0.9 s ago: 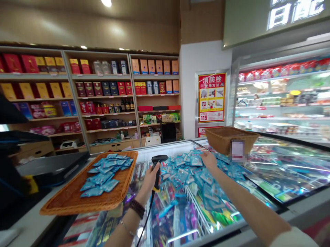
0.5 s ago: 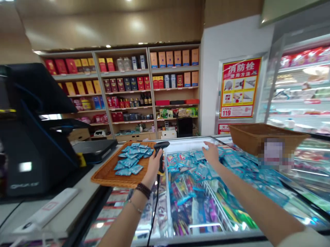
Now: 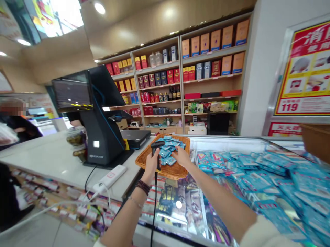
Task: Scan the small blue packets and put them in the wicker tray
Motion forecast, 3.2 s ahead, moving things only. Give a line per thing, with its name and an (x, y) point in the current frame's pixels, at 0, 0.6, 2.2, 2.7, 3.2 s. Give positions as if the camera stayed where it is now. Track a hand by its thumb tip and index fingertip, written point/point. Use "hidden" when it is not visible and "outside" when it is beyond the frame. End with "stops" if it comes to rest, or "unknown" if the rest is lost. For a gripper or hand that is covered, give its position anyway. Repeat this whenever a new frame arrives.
black handheld barcode scanner: (157, 151) (157, 153) (183, 159) (216, 158) (203, 149)
left hand: (161, 143)/(158, 156) (161, 148)/(158, 159) (191, 154)/(183, 166) (224, 154)/(215, 165) (211, 145)/(203, 156)

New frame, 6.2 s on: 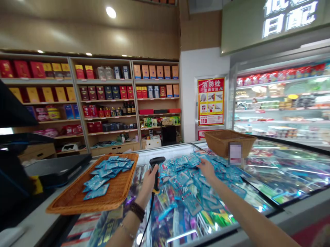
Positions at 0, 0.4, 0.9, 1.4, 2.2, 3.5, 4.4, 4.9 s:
black handheld barcode scanner: (155, 168) (144, 164) (77, 186) (81, 186) (84, 188) (144, 185) (166, 173) (144, 169)
small blue packet: (96, 192) (96, 192) (96, 192) (97, 193) (95, 190) (157, 176) (191, 164) hidden
left hand: (161, 161)/(156, 173) (147, 157)/(146, 169) (80, 176)/(82, 193) (84, 176)/(85, 195) (92, 174)/(87, 192) (150, 185)/(143, 199) (172, 172)/(165, 183) (149, 162)/(145, 175)
right hand: (198, 163)/(197, 159) (185, 159)/(183, 154) (109, 180)/(109, 176) (109, 182)/(107, 185) (111, 182)/(109, 187) (162, 171)/(161, 179) (194, 163)/(193, 166) (182, 158)/(180, 157)

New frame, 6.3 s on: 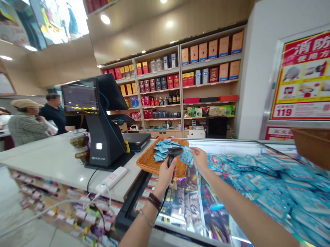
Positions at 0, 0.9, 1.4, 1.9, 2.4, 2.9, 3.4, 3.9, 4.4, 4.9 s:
black handheld barcode scanner: (173, 155) (195, 160) (212, 169) (228, 161) (165, 151) (154, 152) (154, 151) (154, 151) (155, 151) (171, 153)
small blue packet: (187, 156) (209, 161) (252, 170) (280, 178) hidden hidden hidden hidden hidden hidden
small blue packet: hidden hidden hidden hidden hidden hidden hidden hidden (170, 160) (194, 149)
left hand: (178, 156)/(174, 165) (202, 161)/(194, 173) (221, 168)/(210, 178) (236, 158)/(226, 169) (169, 146)/(167, 157) (156, 147)/(157, 158) (156, 145)/(156, 156) (156, 145)/(156, 155) (158, 145)/(157, 156) (177, 147)/(172, 158)
right hand: (188, 148)/(188, 150) (209, 153)/(208, 153) (257, 162)/(254, 161) (288, 162)/(285, 157) (187, 152)/(186, 147) (167, 148)/(171, 142) (168, 167)/(167, 160) (169, 160)/(170, 152) (171, 163)/(170, 156) (192, 150)/(197, 153)

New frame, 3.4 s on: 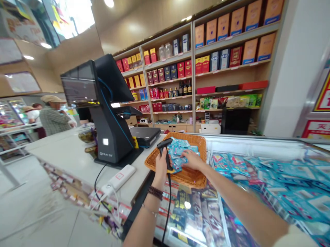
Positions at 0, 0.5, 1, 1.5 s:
black handheld barcode scanner: (164, 150) (164, 150) (166, 151) (187, 154)
small blue packet: hidden hidden (183, 159) (215, 150)
left hand: (166, 144)/(167, 156) (167, 143)/(167, 154) (169, 143)/(168, 156) (194, 148)/(187, 161)
right hand: (181, 167)/(179, 158) (181, 160)/(183, 150) (184, 164)/(183, 155) (212, 150)/(219, 155)

